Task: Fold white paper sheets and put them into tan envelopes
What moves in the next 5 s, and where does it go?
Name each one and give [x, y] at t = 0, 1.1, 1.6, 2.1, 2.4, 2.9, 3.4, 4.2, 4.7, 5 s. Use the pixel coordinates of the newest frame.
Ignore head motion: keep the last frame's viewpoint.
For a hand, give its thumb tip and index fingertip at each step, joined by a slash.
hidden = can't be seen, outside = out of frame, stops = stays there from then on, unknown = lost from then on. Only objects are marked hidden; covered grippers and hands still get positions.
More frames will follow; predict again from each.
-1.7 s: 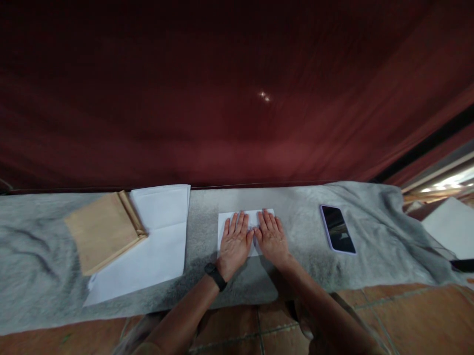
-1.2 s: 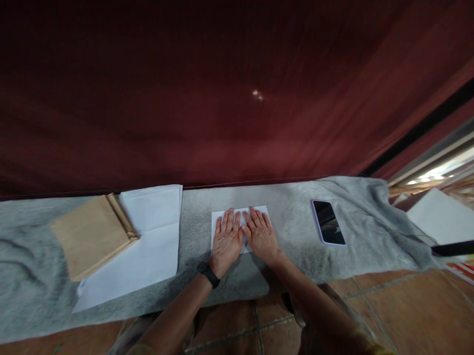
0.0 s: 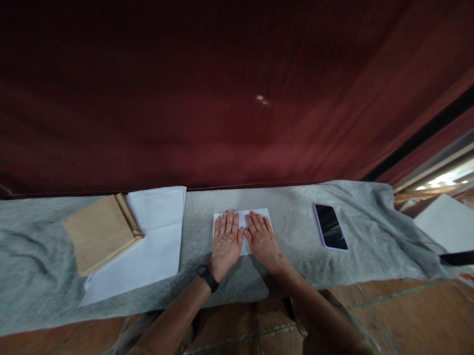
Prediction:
left hand: [239, 231]/[237, 215] [246, 236]/[244, 220] [239, 232]/[240, 218] [237, 229]/[227, 215] [236, 230]/[233, 214] [238, 230]/[238, 216] [239, 232]/[240, 217] [247, 233]/[243, 217] [239, 229]/[230, 215] [233, 232]/[220, 218]
right hand: [246, 231]/[246, 217] [258, 228]/[262, 213] [245, 230]/[245, 217] [253, 226]/[259, 212] [245, 229]/[246, 215] [244, 228]/[242, 215] [245, 243]/[241, 228] [255, 246]/[247, 242] [253, 235]/[257, 218] [256, 234]/[263, 217]

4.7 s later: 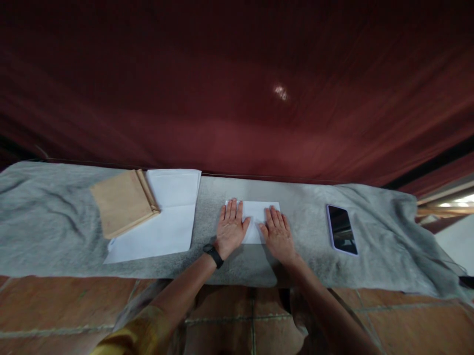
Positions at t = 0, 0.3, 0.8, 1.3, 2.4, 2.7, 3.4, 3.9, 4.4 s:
left hand: [248, 218]/[241, 203] [243, 220]/[231, 205] [261, 236]/[257, 218] [261, 238]/[257, 218] [253, 221]/[246, 206] [245, 219]/[236, 203] [250, 224]/[250, 208] stops
right hand: [262, 226]/[267, 210] [265, 225]/[273, 210] [261, 221]/[263, 208] [260, 220]/[261, 207] [264, 219]/[271, 205] [268, 218]/[277, 205] [255, 222]/[256, 208] [267, 221]/[272, 207] [256, 223]/[256, 207]

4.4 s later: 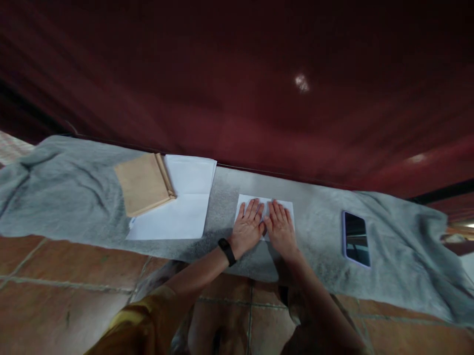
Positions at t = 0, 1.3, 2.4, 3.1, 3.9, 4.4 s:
left hand: [264, 223]/[264, 206] [260, 219]/[262, 207] [259, 220]/[254, 202] [264, 225]/[266, 209] [257, 226]/[255, 207] [262, 240]/[265, 222]
right hand: [268, 220]/[269, 204] [265, 220]/[263, 205] [275, 218]/[281, 204] [270, 220]/[271, 206] [284, 220]/[293, 208] [293, 223]/[294, 216]

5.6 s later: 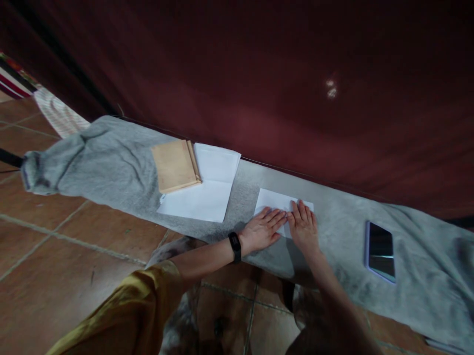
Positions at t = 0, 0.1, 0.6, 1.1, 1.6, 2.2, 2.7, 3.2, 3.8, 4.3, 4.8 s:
left hand: [281, 235]/[287, 220] [281, 235]/[287, 220] [280, 235]/[284, 218] [284, 215]/[285, 201] [280, 207]/[278, 193] [284, 218]/[290, 202] [280, 213]/[282, 197] [281, 216]/[278, 198] [279, 214]/[280, 199] [271, 206]/[266, 189] [286, 223]/[286, 202]
right hand: [290, 217]/[293, 204] [290, 217]/[293, 204] [290, 217]/[293, 203] [290, 216]/[293, 203] [295, 215]/[302, 203] [288, 212]/[290, 200] [288, 215]/[294, 202] [302, 222]/[311, 209] [286, 221]/[291, 207] [298, 221]/[307, 209] [314, 218]/[314, 217]

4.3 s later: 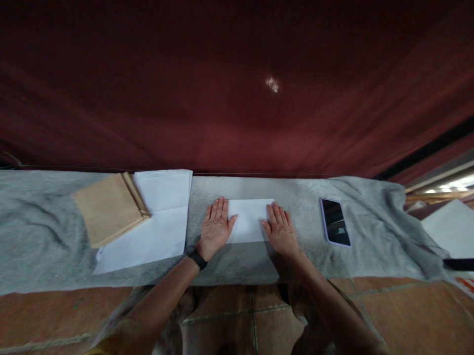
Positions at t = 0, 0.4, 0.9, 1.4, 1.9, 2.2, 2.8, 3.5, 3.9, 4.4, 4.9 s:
folded white paper sheet: [248, 220] [248, 220] [247, 218] [235, 193] [246, 215] [246, 220] stops
left hand: [234, 217]/[226, 201] [251, 229]/[247, 209] [263, 241]/[256, 213] [223, 201]/[235, 194] [220, 214]/[215, 201] [218, 222]/[223, 206] [245, 222]/[242, 206] [240, 219]/[238, 204] [228, 205]/[227, 197] [225, 206]/[228, 197] [242, 218]/[243, 203]
right hand: [264, 222]/[269, 207] [277, 214]/[277, 212] [272, 208]/[274, 211] [265, 204]/[256, 208] [266, 215]/[263, 214] [267, 219]/[266, 211] [271, 209]/[276, 201] [247, 219]/[250, 204] [249, 218]/[254, 203] [249, 218]/[254, 203] [247, 220]/[247, 206]

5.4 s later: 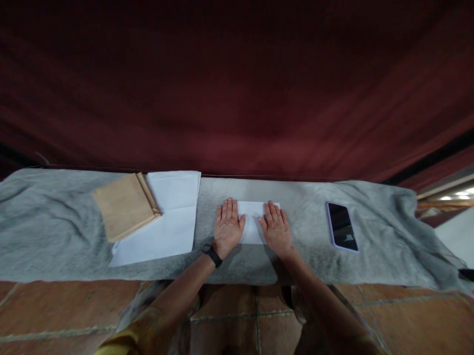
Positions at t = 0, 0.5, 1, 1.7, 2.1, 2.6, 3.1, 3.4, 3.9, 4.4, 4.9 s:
left hand: [242, 217]/[235, 202] [237, 217]/[230, 203] [247, 227]/[250, 210] [245, 226]/[237, 210] [247, 226]/[241, 210] [251, 233]/[245, 217] [253, 220]/[248, 207] [259, 222]/[251, 208] [257, 224]/[251, 207] [253, 221]/[248, 206] [254, 223]/[253, 207]
right hand: [261, 220]/[266, 205] [271, 218]/[279, 204] [252, 226]/[254, 211] [266, 223]/[273, 208] [264, 226]/[266, 209] [262, 229]/[262, 215] [258, 225]/[254, 209] [258, 231]/[251, 216] [260, 227]/[254, 211] [263, 220]/[267, 206] [260, 222]/[260, 206]

